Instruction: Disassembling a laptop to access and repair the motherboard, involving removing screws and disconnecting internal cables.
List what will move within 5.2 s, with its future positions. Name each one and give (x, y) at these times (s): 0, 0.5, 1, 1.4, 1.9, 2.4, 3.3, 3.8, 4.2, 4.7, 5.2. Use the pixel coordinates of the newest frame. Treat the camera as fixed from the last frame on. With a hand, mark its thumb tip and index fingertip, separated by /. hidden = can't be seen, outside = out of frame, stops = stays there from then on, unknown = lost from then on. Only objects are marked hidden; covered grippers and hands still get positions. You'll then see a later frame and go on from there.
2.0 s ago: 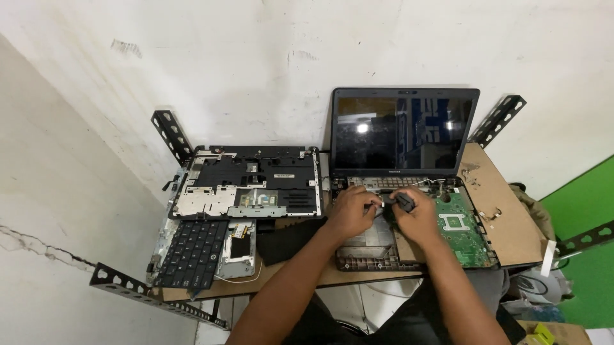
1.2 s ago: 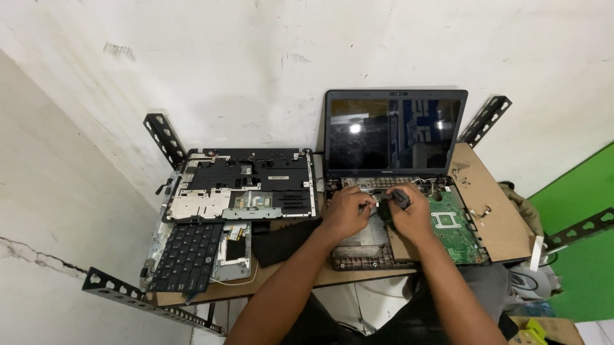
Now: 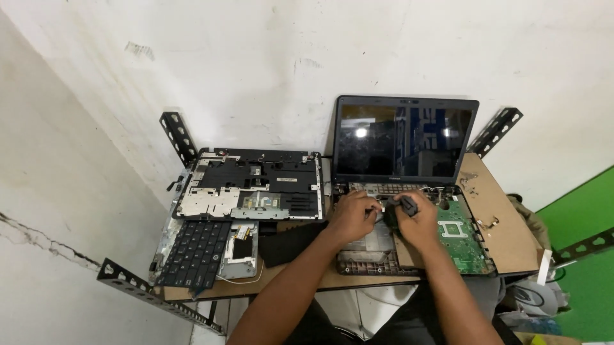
dark gray cleaning pad: (408, 206) (408, 206) (407, 204) (411, 203) (420, 200) (418, 202) (425, 232) (382, 241) (380, 238) (382, 239) (521, 211)
left hand: (375, 209)/(377, 212) (375, 209)/(378, 212) (374, 207)/(377, 211) (377, 209)/(380, 212) (375, 209)/(379, 211) (371, 201)/(377, 194) (377, 202)/(371, 202) (377, 203)/(370, 204) (377, 204)/(371, 204) (375, 204)/(370, 205) (375, 208)/(365, 212)
right hand: (399, 206)/(395, 200) (401, 205)/(395, 199) (398, 204)/(396, 195) (401, 200)/(399, 192) (413, 195)/(409, 187) (406, 194)/(401, 186) (403, 227)/(404, 221) (376, 243)/(369, 237) (384, 243)/(374, 230) (381, 239)/(371, 231) (508, 206)/(517, 198)

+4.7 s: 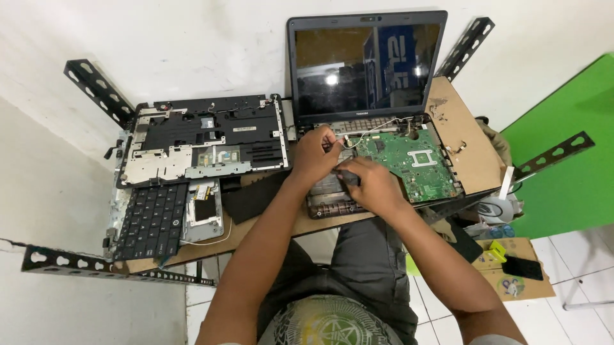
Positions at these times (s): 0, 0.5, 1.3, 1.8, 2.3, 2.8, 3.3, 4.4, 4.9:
dark gray cleaning pad: (349, 177) (486, 129) (481, 160) (477, 156) (483, 164) stops
small red-handled screwdriver: (327, 145) (330, 149) (342, 159) (343, 160) (356, 174) (399, 132) (379, 138) (372, 146) (374, 147)
left hand: (340, 143)/(335, 145) (341, 146)/(330, 153) (343, 161)/(329, 171) (342, 171)/(336, 166) (356, 158)/(349, 154) (338, 152)/(341, 145) (341, 159)/(337, 161) (344, 146)/(348, 146) (344, 140)/(352, 138)
right hand: (348, 178)/(337, 171) (473, 126)/(483, 116) (467, 155)/(466, 155) (465, 141)/(463, 135) (352, 179)/(352, 159) (401, 143)/(397, 124) (375, 138)/(368, 135) (366, 145)/(361, 140) (366, 144)/(361, 140)

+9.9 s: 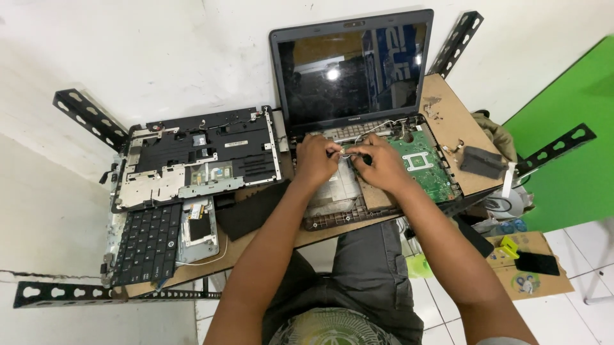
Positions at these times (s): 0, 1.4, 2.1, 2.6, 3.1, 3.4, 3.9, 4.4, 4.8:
right hand: (356, 156)/(348, 150) (352, 153)/(349, 149) (341, 152)/(346, 155) (338, 153)/(346, 154) (336, 152)/(344, 151) (344, 148)/(347, 153) (347, 143)/(349, 149) (340, 153)/(349, 156) (339, 152)/(350, 159)

